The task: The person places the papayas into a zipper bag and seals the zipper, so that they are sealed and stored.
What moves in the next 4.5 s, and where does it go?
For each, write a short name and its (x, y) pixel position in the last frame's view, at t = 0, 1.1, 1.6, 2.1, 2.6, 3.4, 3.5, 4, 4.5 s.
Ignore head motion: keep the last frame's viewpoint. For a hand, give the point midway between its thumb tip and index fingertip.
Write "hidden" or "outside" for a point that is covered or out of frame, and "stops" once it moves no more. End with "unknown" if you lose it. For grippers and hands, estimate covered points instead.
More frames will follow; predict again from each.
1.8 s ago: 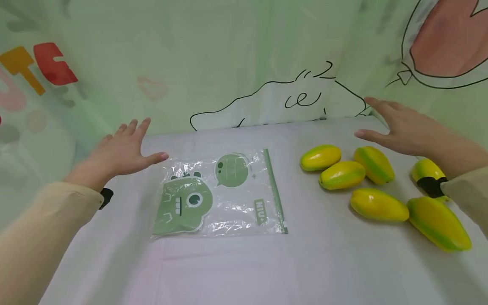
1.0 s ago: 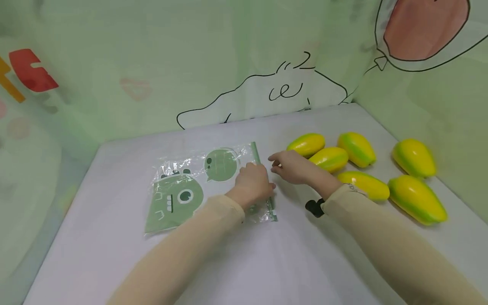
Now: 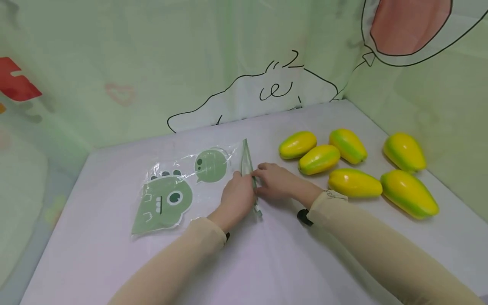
clear zipper bag with green dinosaur print: (198, 187) (199, 187) (197, 188) (196, 188) (193, 186) (192, 187) stops
yellow-green papaya: (404, 152) (404, 152) (367, 150) (329, 147) (289, 145) (230, 161) (228, 160) (211, 159) (199, 157)
left hand: (262, 187) (257, 201) (255, 201) (255, 198) (251, 194) (251, 185) (250, 184) (249, 182) (247, 186)

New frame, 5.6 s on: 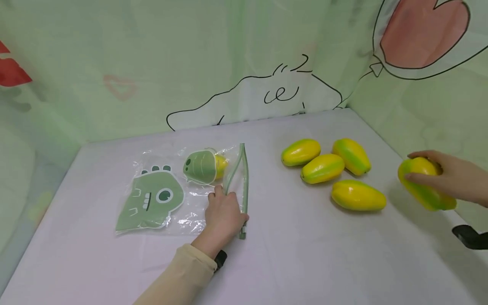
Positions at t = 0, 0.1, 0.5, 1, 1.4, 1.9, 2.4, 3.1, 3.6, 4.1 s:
clear zipper bag with green dinosaur print: (187, 191) (187, 190) (187, 191) (185, 190) (182, 192) (181, 186) (179, 187) (173, 202) (177, 199) (191, 178)
yellow-green papaya: (425, 183) (413, 164) (281, 164) (241, 174) (231, 177) (240, 171) (234, 173) (215, 178) (216, 178) (232, 173)
left hand: (252, 212) (252, 212) (252, 212) (251, 210) (250, 209) (238, 209) (236, 207) (238, 206) (240, 205) (239, 201)
right hand: (416, 165) (411, 148) (298, 152) (261, 165) (253, 174) (261, 170) (256, 171) (238, 176) (239, 174) (254, 171)

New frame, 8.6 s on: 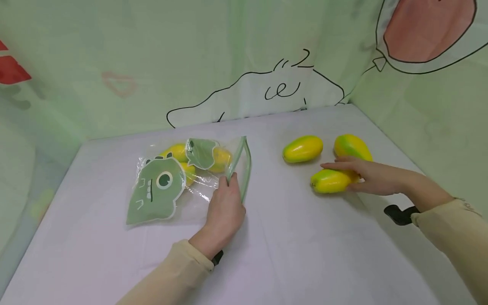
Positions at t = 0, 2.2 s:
yellow-green papaya: (333, 180) (210, 159)
yellow-green papaya: (353, 150) (316, 151)
right hand: (340, 176) (332, 136)

